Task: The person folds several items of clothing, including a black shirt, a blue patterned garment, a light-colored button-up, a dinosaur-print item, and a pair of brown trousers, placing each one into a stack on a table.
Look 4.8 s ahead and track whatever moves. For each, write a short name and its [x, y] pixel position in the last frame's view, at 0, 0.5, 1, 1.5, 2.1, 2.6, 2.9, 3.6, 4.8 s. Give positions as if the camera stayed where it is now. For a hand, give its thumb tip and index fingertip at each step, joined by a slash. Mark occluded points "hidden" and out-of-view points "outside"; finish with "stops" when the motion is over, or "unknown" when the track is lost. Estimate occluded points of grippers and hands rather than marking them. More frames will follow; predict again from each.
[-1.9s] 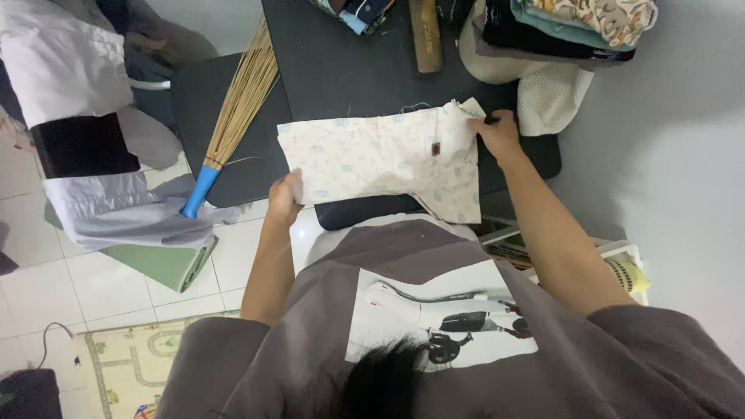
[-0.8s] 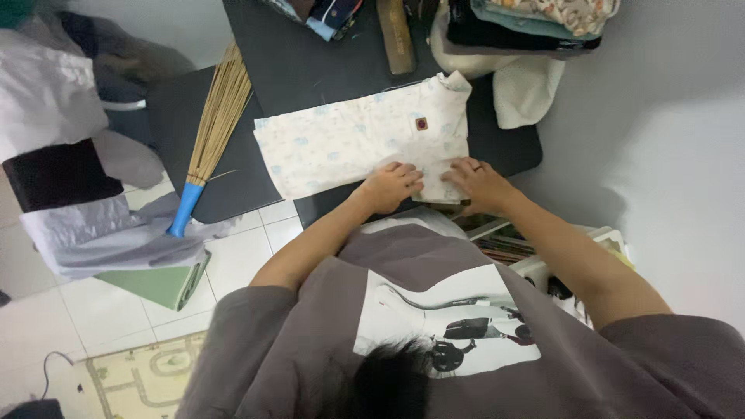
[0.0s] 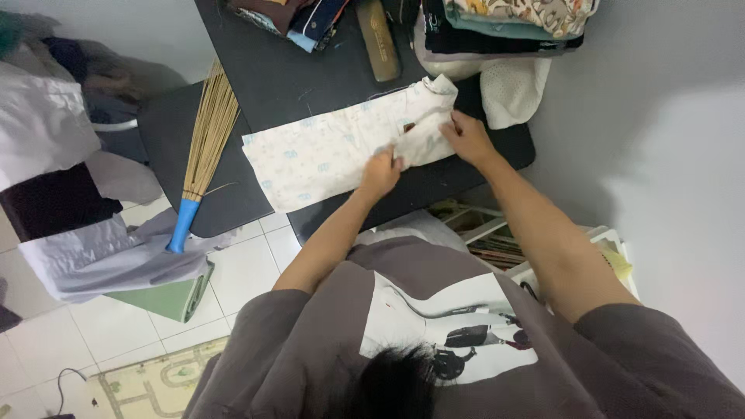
white patterned baby shirt: [353, 145] [351, 143] [352, 144] [348, 151] [313, 155] [313, 160] [313, 163] [329, 159] outside
left hand: [402, 161]/[397, 148] [392, 151]/[385, 136] [406, 186]/[404, 149] [390, 178]/[396, 159] [295, 161]/[294, 149] [284, 172]/[263, 160] [270, 176]/[249, 175] [312, 186]/[309, 188] outside
right hand: [441, 132]/[444, 123] [434, 131]/[443, 120] [436, 130]/[445, 117] [397, 147]/[400, 124] [344, 173]/[338, 155] [342, 181]/[336, 155] [344, 176]/[338, 152] [362, 157]/[365, 147] outside

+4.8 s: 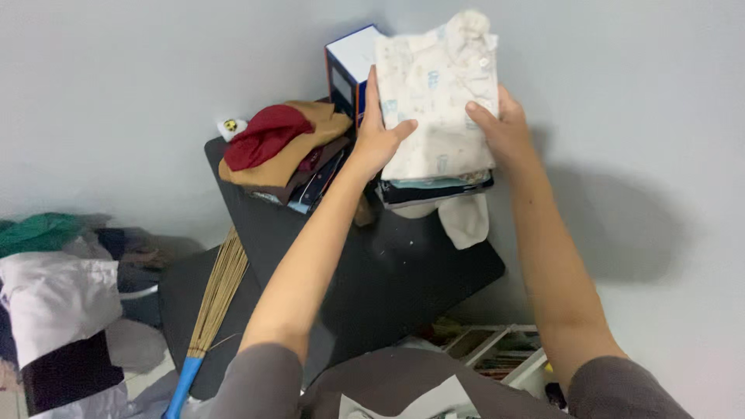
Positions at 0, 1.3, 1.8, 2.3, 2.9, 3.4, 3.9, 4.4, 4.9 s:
white patterned baby shirt: [438, 102] [449, 124] stops
red cap: [265, 135] [273, 128] [287, 55] [360, 29] [372, 51] [372, 51] hidden hidden hidden
tan brown garment: [291, 154] [291, 154] [291, 154] [272, 130] [254, 105] [313, 240] [310, 280] [317, 304] [329, 286]
left hand: [411, 127]/[373, 70] [258, 253]/[259, 245] [245, 196]/[245, 186] [249, 161]/[256, 171] [271, 154]/[264, 130] [321, 328]/[336, 312] [279, 297]/[310, 285] [219, 304]/[224, 285] [186, 300]/[218, 279]
right hand: [469, 107]/[472, 84] [288, 141]/[282, 101] [312, 23]/[310, 17] [383, 24]/[385, 18] [303, 104]/[313, 100] [351, 236]/[328, 242] [327, 332]/[319, 302] [387, 281]/[383, 286] [453, 240]/[441, 231]

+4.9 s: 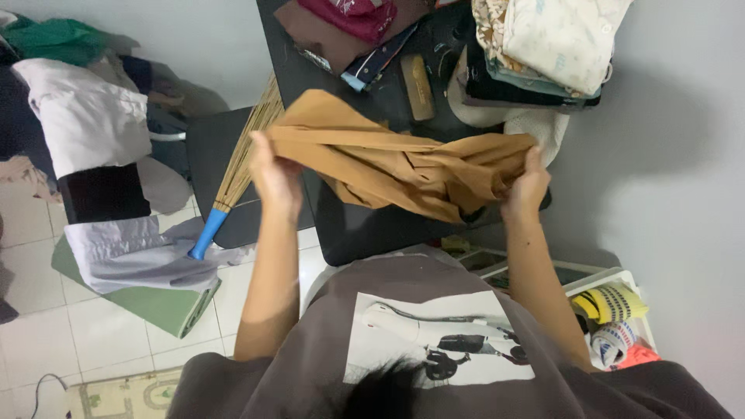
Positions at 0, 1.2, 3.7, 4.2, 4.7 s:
tan brown garment: [393, 165] [398, 168] [333, 82] [357, 106] [382, 106]
left hand: [255, 133]/[285, 124] [369, 249]/[356, 197] outside outside [10, 75]/outside
right hand: [539, 148]/[521, 140] [486, 159]/[469, 159] [676, 45]/[694, 44] [710, 118]/[720, 103] [722, 181]/[731, 154]

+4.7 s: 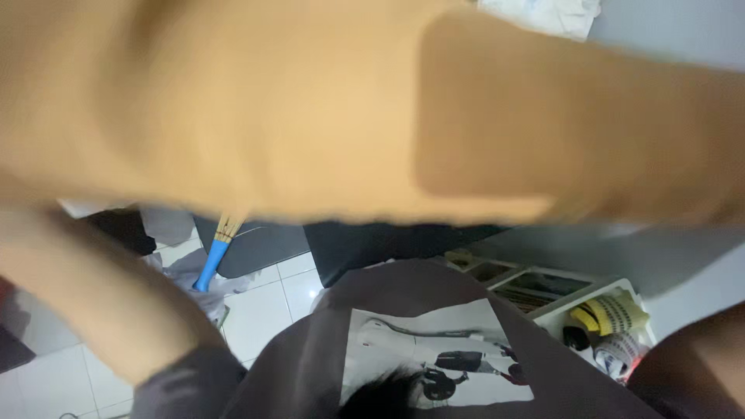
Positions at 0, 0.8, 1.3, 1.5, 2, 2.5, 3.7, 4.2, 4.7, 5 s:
tan brown garment: [349, 116] [382, 172] [371, 167] [370, 174] [382, 173] [377, 146] [388, 165] [391, 157] [390, 158] [386, 144]
left hand: [4, 114]/outside [301, 259]/[299, 249] [219, 236]/[229, 234] [224, 237]/[233, 239] [237, 252]/[238, 262] [173, 122]/[198, 124] [208, 174]/[228, 166] [279, 224]/[278, 228] [279, 215]/[288, 208] [235, 160]/[232, 156]
right hand: [691, 164]/[696, 137] [534, 258]/[536, 243] [546, 231]/[553, 220] [548, 247]/[551, 237] [584, 229]/[573, 212] [606, 138]/[593, 136] [571, 169]/[573, 158] [508, 218]/[500, 219] [493, 188]/[492, 195] [551, 169]/[550, 165]

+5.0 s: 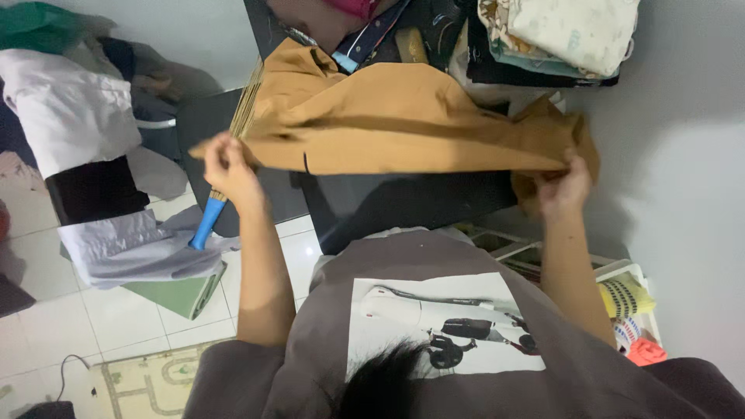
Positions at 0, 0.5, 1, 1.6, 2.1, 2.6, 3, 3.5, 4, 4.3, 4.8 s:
tan brown garment: [393, 126] [415, 141] [425, 162] [415, 184] [414, 164] [468, 86] [384, 129] [386, 127] [385, 122] [393, 111] [382, 116]
left hand: [235, 144]/[231, 139] [291, 87]/[297, 85] [341, 68]/[332, 55] [311, 131]/[320, 122] outside outside [233, 43]/[231, 35] [265, 90]/[247, 40] [292, 82]/[277, 62] [307, 4]/outside [269, 50]/[271, 8]
right hand: [571, 153]/[569, 148] [545, 186]/[543, 175] [544, 221]/[532, 202] [555, 220]/[544, 206] [648, 214]/[636, 198] [663, 278]/[671, 252] [449, 251]/[439, 249] [429, 240]/[444, 227] [425, 240]/[433, 232] [458, 225]/[468, 236] [450, 244]/[455, 251]

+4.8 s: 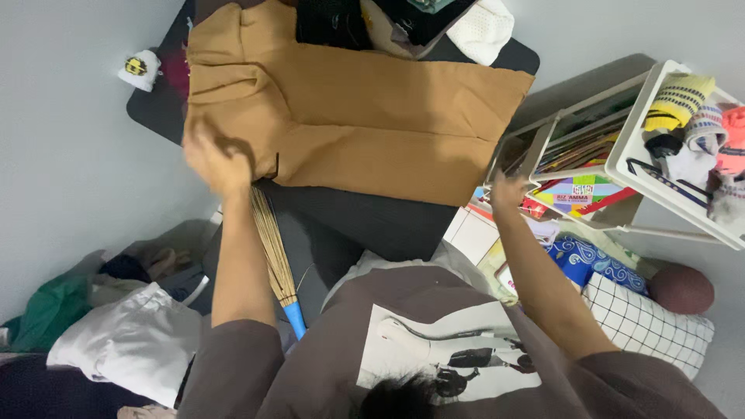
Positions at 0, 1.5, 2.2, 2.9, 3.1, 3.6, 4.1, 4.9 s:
tan brown garment: [349, 120] [358, 114] [362, 118] [352, 120] [353, 120] [356, 116] [356, 100] [357, 113]
left hand: [233, 152]/[208, 123] [415, 161]/[430, 128] [325, 181]/[329, 146] [294, 177]/[294, 155] [287, 172]/[288, 156] [269, 143]/[256, 119] [214, 89]/[213, 59] [258, 147]/[229, 136]
right hand: [496, 168]/[507, 170] [506, 119]/[456, 122] [465, 140]/[465, 139] [469, 105]/[469, 95] [474, 97]/[469, 84] [499, 111]/[484, 124] [495, 71]/[494, 62] [479, 162]/[477, 157]

